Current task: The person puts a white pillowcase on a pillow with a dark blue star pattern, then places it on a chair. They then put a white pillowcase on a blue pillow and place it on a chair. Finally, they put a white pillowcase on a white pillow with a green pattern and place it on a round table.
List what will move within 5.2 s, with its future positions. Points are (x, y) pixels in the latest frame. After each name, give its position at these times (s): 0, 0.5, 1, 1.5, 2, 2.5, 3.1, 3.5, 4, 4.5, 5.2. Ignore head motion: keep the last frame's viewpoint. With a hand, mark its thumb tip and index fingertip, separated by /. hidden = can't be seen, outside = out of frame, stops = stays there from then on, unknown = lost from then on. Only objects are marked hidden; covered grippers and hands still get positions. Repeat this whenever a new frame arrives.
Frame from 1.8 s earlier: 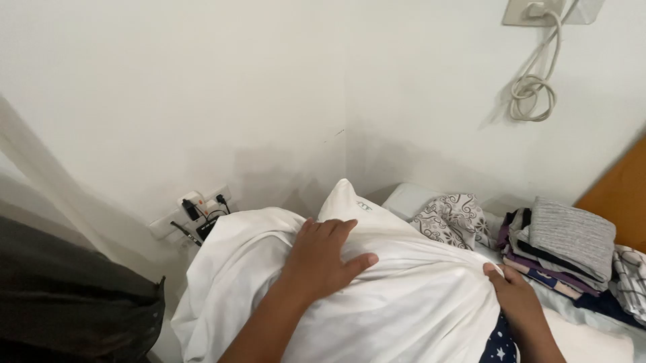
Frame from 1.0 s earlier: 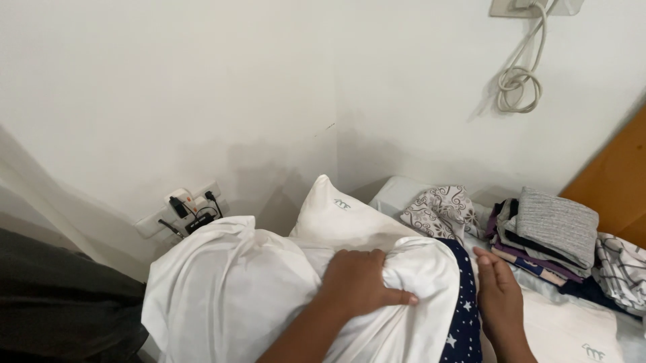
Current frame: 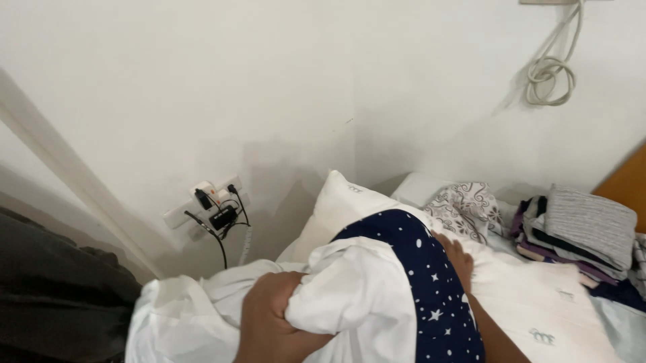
white pillowcase: (323, 313) (301, 336) outside outside outside outside (344, 312) (350, 308) (346, 360) outside outside
dark blue star-patterned pillow: (434, 287) (415, 328) outside outside outside outside (412, 294) (417, 292) (432, 340) outside outside
white pillow with green pattern: (474, 277) (467, 299) (493, 337) (473, 332) (458, 314) (473, 300) (470, 235) (467, 241) (473, 261) stops
left hand: (347, 315)/(332, 288) (327, 337)/(314, 301) outside/(297, 342) outside outside outside (341, 317)/(332, 288) (348, 311)/(334, 284) (343, 332)/(328, 305) outside outside
right hand: (432, 229)/(444, 209) (471, 287)/(464, 271) (472, 344)/(464, 323) (492, 354)/(480, 333) (446, 362)/(458, 309) (486, 264)/(493, 251) (435, 215)/(455, 200) (461, 220)/(469, 207) (450, 286)/(441, 270) (474, 358)/(457, 339) outside

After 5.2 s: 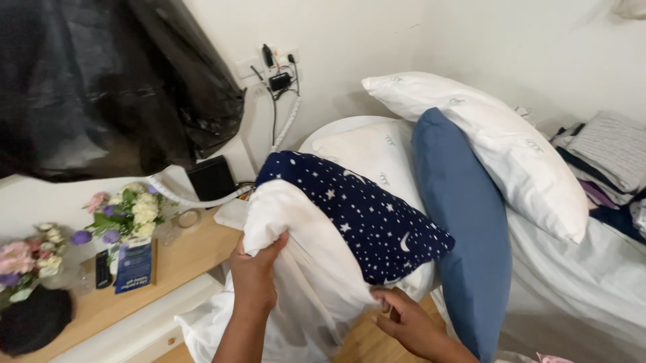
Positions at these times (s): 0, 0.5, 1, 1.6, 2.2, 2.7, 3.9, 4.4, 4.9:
white pillowcase: (298, 272) (260, 333) (247, 334) (242, 344) outside outside outside outside outside
dark blue star-patterned pillow: (363, 222) (338, 280) outside outside outside outside outside outside outside
left hand: (282, 234)/(269, 215) (254, 344)/(251, 319) (165, 345)/(193, 352) outside outside outside outside outside outside
right hand: (378, 318)/(373, 293) (380, 310)/(370, 309) (338, 337)/(325, 338) outside outside outside outside outside outside

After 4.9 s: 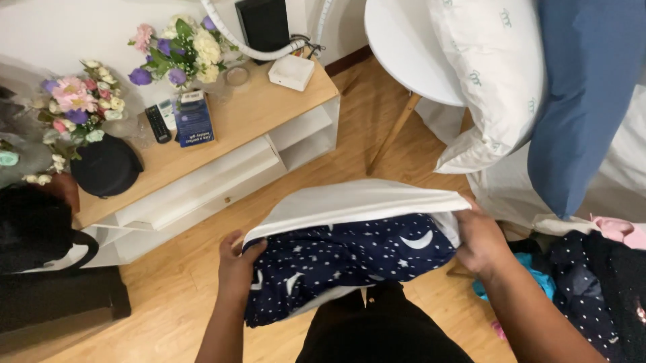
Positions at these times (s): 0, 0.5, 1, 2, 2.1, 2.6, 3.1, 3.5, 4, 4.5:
white pillowcase: (358, 202) (377, 225) (388, 268) (386, 272) (376, 275) (289, 256) (325, 249) (345, 240) (323, 258) (388, 262)
dark blue star-patterned pillow: (348, 257) (363, 267) (363, 267) (356, 267) (352, 268) (334, 267) (365, 278) (355, 287) (441, 303) (408, 280)
left hand: (262, 242)/(243, 232) (287, 257)/(288, 257) (276, 262)/(270, 246) (304, 273)/(306, 260) (305, 277)/(309, 265) (334, 269)/(332, 251) (315, 257)/(314, 252) (308, 247)/(312, 241) (387, 270)/(390, 263) (330, 227)/(331, 214)
right hand: (447, 205)/(438, 200) (471, 226)/(460, 222) (503, 244)/(491, 235) (488, 256)/(481, 246) (474, 263)/(468, 254) (348, 300)/(345, 260) (391, 270)/(382, 272) (387, 293)/(378, 293) (380, 306)/(380, 302) (343, 330)/(336, 329)

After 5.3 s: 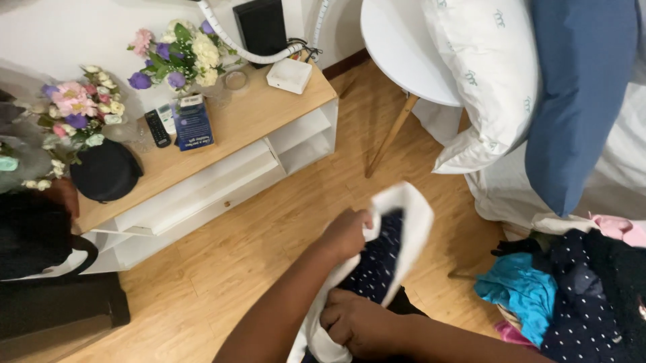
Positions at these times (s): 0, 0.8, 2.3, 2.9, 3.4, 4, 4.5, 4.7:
white pillowcase: (373, 247) (345, 240) (343, 228) (365, 261) (376, 219) (367, 214) (411, 212) (403, 229)
dark blue star-patterned pillow: (376, 264) (326, 264) (404, 301) (430, 306) (431, 202) (436, 187) (493, 225) (529, 224)
left hand: (360, 238)/(368, 227) (311, 245)/(321, 243) (380, 249)/(377, 255) (329, 276)/(315, 213) (352, 226)/(357, 209) (334, 227)/(296, 184) (320, 265)/(278, 211) (324, 255)/(298, 205)
right hand: (343, 351)/(347, 347) (380, 278)/(360, 270) (370, 277)/(363, 248) (391, 267)/(378, 261) (408, 227)/(421, 183) (403, 202)/(403, 182) (439, 223)/(441, 197) (502, 227)/(489, 194)

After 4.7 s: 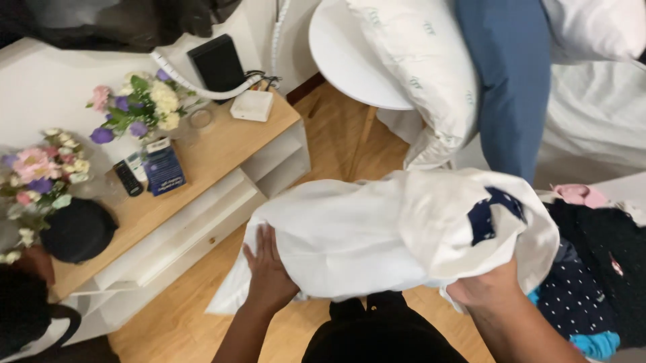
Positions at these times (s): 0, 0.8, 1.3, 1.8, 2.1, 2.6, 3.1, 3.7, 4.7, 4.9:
white pillowcase: (378, 237) (307, 278) (325, 296) (333, 273) (325, 287) (315, 355) outside outside outside outside
left hand: (312, 274)/(277, 229) (305, 290)/(307, 280) (281, 342)/(276, 320) outside/(275, 359) outside outside outside outside unknown
right hand: (462, 223)/(447, 193) (386, 296)/(378, 232) (361, 264)/(358, 259) (346, 257)/(341, 252) (342, 266)/(333, 261) (303, 277)/(284, 272) outside outside outside outside

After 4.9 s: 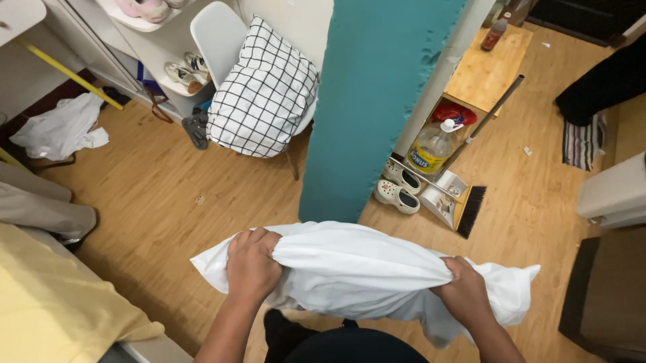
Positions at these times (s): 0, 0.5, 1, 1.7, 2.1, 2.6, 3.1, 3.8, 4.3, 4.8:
white pillowcase: (363, 270) (321, 235) (277, 216) (229, 180) (217, 175) (217, 159) (213, 145) (231, 100) (272, 113) (285, 133)
dark blue star-patterned pillow: hidden hidden hidden hidden hidden (291, 172) (281, 137) hidden hidden hidden
left hand: (272, 253)/(280, 245) (239, 210)/(248, 203) (194, 194)/(204, 190) (155, 143)/(171, 138) (157, 142)/(170, 134) (167, 177)/(187, 125) (169, 173)/(169, 142) (197, 117)/(176, 105) (241, 144)/(225, 131) (240, 126)/(243, 129)
right hand: (428, 282)/(434, 264) (389, 253)/(396, 240) (341, 232)/(350, 220) (274, 204)/(288, 192) (258, 193)/(266, 186) (200, 158)/(199, 146) (154, 133)/(149, 126) (264, 143)/(277, 129) (264, 173)/(278, 158) (353, 197)/(354, 194)

